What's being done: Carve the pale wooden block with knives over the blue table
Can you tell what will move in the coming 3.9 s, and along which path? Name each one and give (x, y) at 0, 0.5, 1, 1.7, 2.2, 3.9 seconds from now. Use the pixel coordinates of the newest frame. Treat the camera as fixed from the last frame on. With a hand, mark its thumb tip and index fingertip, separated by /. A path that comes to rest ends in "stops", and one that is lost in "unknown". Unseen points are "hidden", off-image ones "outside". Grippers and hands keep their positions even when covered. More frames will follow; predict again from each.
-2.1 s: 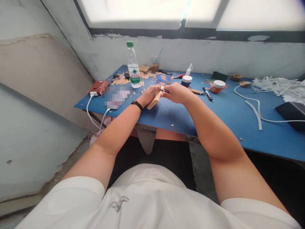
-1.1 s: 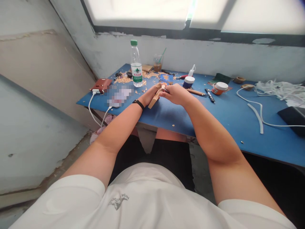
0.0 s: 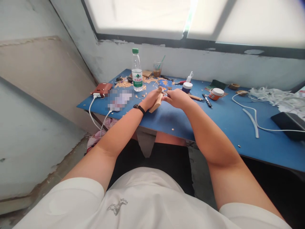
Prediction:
left hand: (164, 83)/(160, 96) (161, 91)/(159, 97) (163, 81)/(161, 96) (161, 88)/(160, 96) (160, 90)/(160, 98) (160, 90)/(160, 95)

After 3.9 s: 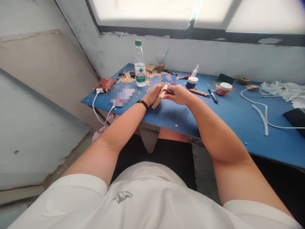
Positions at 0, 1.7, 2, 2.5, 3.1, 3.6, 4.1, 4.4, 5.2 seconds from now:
right hand: (161, 97)/(168, 97) (163, 96)/(169, 99) (160, 94)/(171, 97) (163, 96)/(168, 100) (162, 93)/(171, 97) (164, 97)/(170, 103) (161, 95)/(171, 99) (161, 95)/(173, 97) (165, 95)/(172, 101)

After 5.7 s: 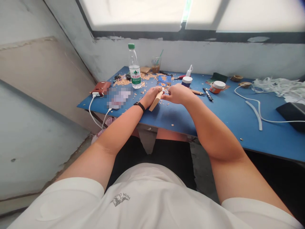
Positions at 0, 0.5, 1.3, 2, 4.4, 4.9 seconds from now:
dark-handled carving knife: (167, 92) (168, 92) (160, 95) (161, 93) (162, 95) (166, 97)
right hand: (157, 96)/(169, 99) (160, 99)/(168, 99) (156, 98)/(161, 103) (157, 95)/(161, 99) (156, 100)/(164, 102) (158, 103)/(168, 105)

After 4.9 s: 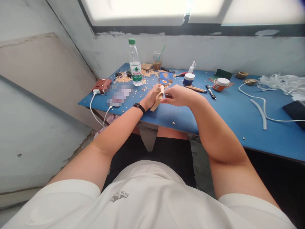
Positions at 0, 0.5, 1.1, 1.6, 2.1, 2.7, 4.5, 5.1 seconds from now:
left hand: (165, 84)/(162, 91) (165, 86)/(161, 90) (166, 84)/(161, 91) (163, 88)/(161, 92) (163, 81)/(160, 91) (164, 90)/(161, 92) (162, 85)/(160, 90) (162, 84)/(161, 92)

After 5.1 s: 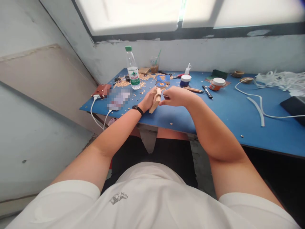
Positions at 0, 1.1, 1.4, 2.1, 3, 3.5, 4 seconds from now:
dark-handled carving knife: (165, 96) (163, 94) (163, 93) (162, 95) (161, 92) (163, 97) (165, 94)
right hand: (158, 104)/(166, 103) (156, 101)/(166, 101) (156, 101)/(166, 101) (153, 102)/(161, 102) (153, 100)/(163, 98) (157, 104)/(163, 103) (157, 102)/(166, 100)

